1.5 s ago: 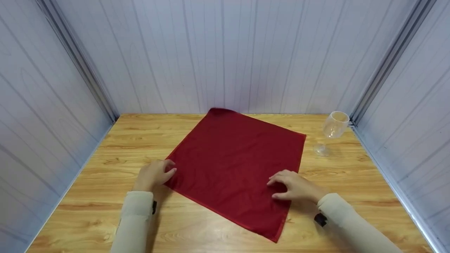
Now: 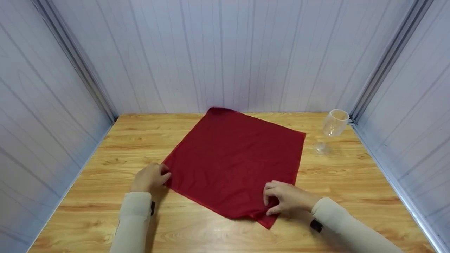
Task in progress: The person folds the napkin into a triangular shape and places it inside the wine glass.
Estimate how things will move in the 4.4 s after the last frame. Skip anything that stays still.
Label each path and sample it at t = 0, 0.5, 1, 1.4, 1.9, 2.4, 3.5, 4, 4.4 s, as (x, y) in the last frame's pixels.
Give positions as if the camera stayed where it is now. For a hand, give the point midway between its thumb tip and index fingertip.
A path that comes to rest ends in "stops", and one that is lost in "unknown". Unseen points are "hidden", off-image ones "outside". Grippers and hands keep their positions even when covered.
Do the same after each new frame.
red cloth napkin: (238, 165) (237, 164) (237, 164) (237, 163) (237, 163) (235, 162) (233, 158) stops
right hand: (265, 209) (262, 203) (263, 200) (261, 201) (260, 195) (257, 178) (244, 155) (245, 156) (246, 157)

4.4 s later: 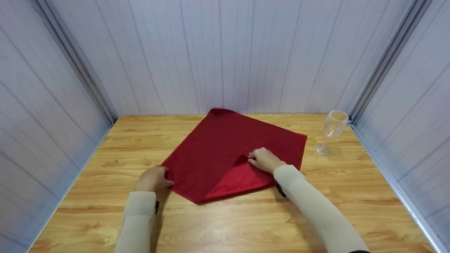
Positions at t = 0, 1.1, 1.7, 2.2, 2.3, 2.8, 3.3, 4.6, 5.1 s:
red cloth napkin: (233, 158) (241, 163) (243, 164) (243, 161) (243, 161) (243, 160) (242, 161) (246, 168) (247, 172)
right hand: (246, 158) (256, 170) (254, 170) (251, 156) (250, 153) (250, 151) (251, 154) (254, 161) (256, 164)

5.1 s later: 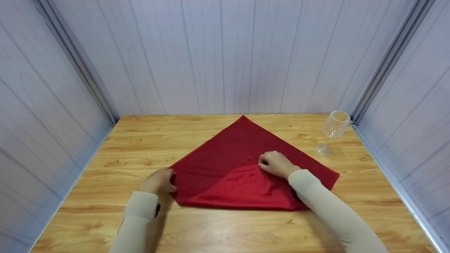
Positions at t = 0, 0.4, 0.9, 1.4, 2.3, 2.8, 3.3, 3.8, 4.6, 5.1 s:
left hand: (173, 182) (175, 184) (173, 183) (174, 182) (173, 184) (172, 186) (171, 189) (173, 188) (182, 195) (182, 190)
right hand: (256, 164) (257, 166) (256, 162) (254, 148) (254, 153) (255, 155) (255, 159) (256, 160) (259, 152) (260, 150)

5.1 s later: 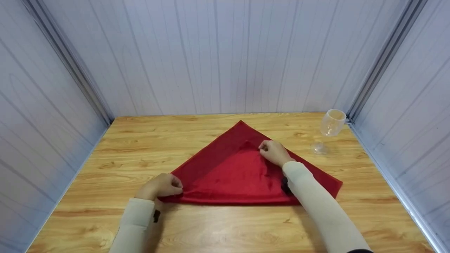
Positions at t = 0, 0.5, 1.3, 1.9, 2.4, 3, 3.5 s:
left hand: (179, 191) (180, 182) (182, 183) (179, 187) (178, 190) (176, 190) (178, 181)

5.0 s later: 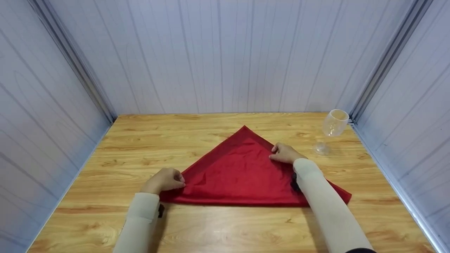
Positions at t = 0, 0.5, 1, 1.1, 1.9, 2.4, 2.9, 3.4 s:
right hand: (269, 153) (272, 157) (269, 156) (268, 155) (265, 148) (265, 143) (266, 144) (266, 148)

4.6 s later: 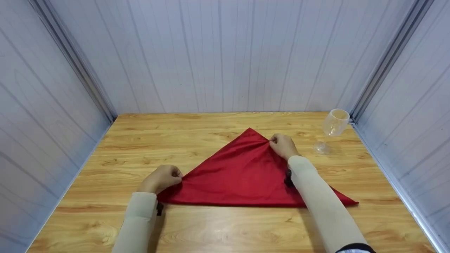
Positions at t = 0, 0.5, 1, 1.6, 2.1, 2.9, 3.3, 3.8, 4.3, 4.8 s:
red cloth napkin: (252, 178) (251, 177) (251, 177) (251, 177) (251, 177) (251, 177) (251, 177) (251, 173) (251, 167) (251, 166)
left hand: (178, 179) (180, 177) (178, 178) (178, 177) (188, 177) (236, 196) (248, 201) (245, 197) (242, 189) (239, 187)
right hand: (268, 141) (268, 144) (273, 150) (271, 147) (268, 145) (263, 148) (263, 150) (263, 149) stops

